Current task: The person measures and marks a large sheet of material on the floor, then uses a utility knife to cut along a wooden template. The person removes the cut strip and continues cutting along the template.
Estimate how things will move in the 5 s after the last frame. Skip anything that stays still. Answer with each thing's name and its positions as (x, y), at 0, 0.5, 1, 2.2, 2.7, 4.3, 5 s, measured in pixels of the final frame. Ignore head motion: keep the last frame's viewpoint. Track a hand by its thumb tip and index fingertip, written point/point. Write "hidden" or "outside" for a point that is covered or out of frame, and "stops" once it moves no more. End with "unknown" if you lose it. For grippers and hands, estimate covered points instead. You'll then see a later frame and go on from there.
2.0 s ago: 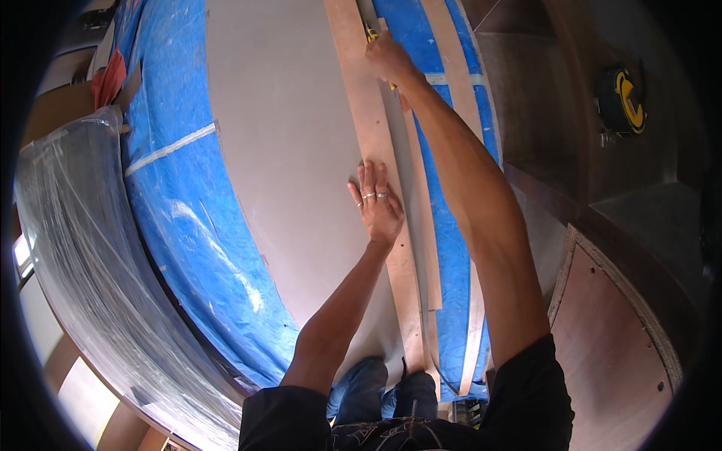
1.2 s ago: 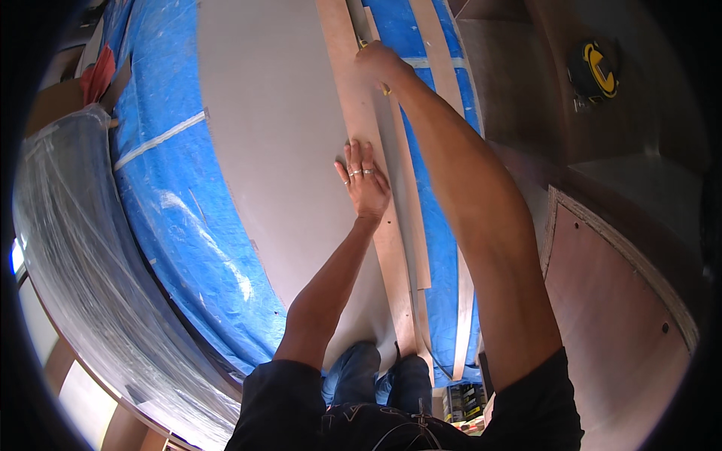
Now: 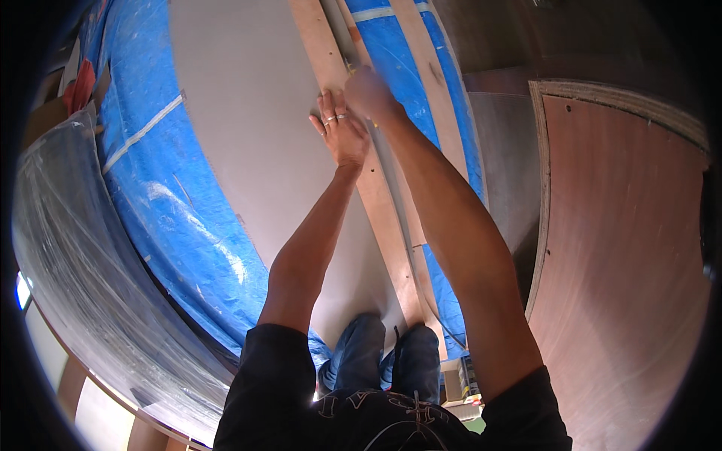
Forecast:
yellow and black utility knife: (352, 71) (364, 79) (380, 91) (426, 258) (381, 354) (372, 407) (405, 416)
long narrow grey laminate strip: (390, 175) (390, 175) (393, 165) (445, 334) (443, 407) outside outside
left hand: (351, 112)/(338, 89) (347, 111)/(339, 90) (345, 113)/(340, 91) (345, 104)/(337, 84) (371, 254)/(367, 232) (345, 439)/(354, 432) outside
right hand: (354, 91)/(356, 93) (351, 125)/(365, 120) (370, 103)/(385, 89) (409, 269)/(423, 247) (378, 361)/(391, 353) (362, 406)/(368, 398) (402, 419)/(399, 407)

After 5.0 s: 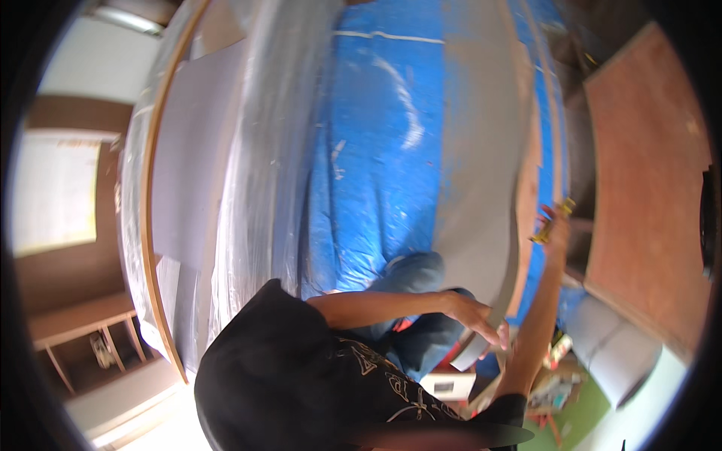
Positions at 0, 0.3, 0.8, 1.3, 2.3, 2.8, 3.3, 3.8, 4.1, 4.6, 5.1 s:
yellow and black utility knife: (553, 221) (528, 232) (651, 106) hidden hidden (196, 32) (203, 74) (343, 26) (376, 4) outside (442, 62)
long narrow grey laminate strip: (518, 214) (528, 219) (595, 161) (529, 13) (84, 100) (169, 127) (174, 116) outside stops
left hand: (495, 345)/(503, 346) (508, 387)/(508, 394) (431, 336)/(437, 335) (138, 152)/(159, 183) (38, 270)/(45, 282) (131, 314)/(139, 325) (163, 328)/(165, 330) (203, 114)/(201, 108) (245, 46)/(254, 42) outside unknown
right hand: (556, 208)/(550, 206) (528, 215)/(516, 218) (643, 87)/(634, 88) unknown

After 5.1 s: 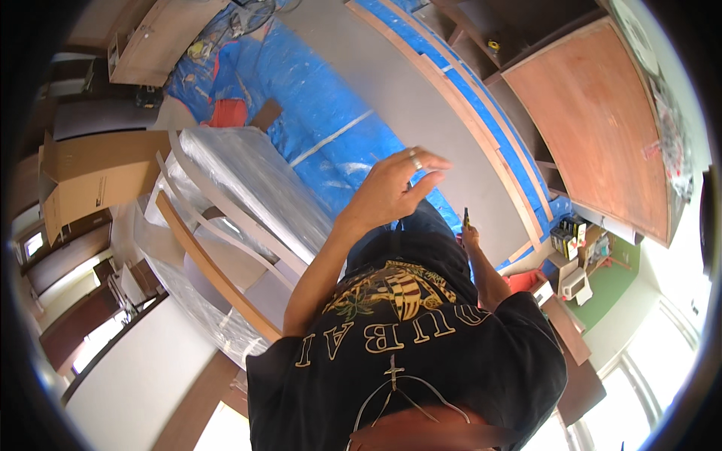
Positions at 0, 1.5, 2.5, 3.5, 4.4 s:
yellow and black utility knife: (466, 222) (471, 19) (463, 7) hidden hidden
yellow and black tape measure: (493, 46) (493, 46) (448, 53) (201, 33) (102, 81)
left hand: (441, 182)/(446, 169) (426, 138)/(409, 140) (412, 129)/(401, 132) (211, 39)/(217, 40) (111, 74)/(114, 79)
right hand: (461, 223)/(462, 225) (475, 35)/(477, 27) (444, 65)/(450, 59) (216, 32)/(215, 34) (118, 70)/(118, 69)

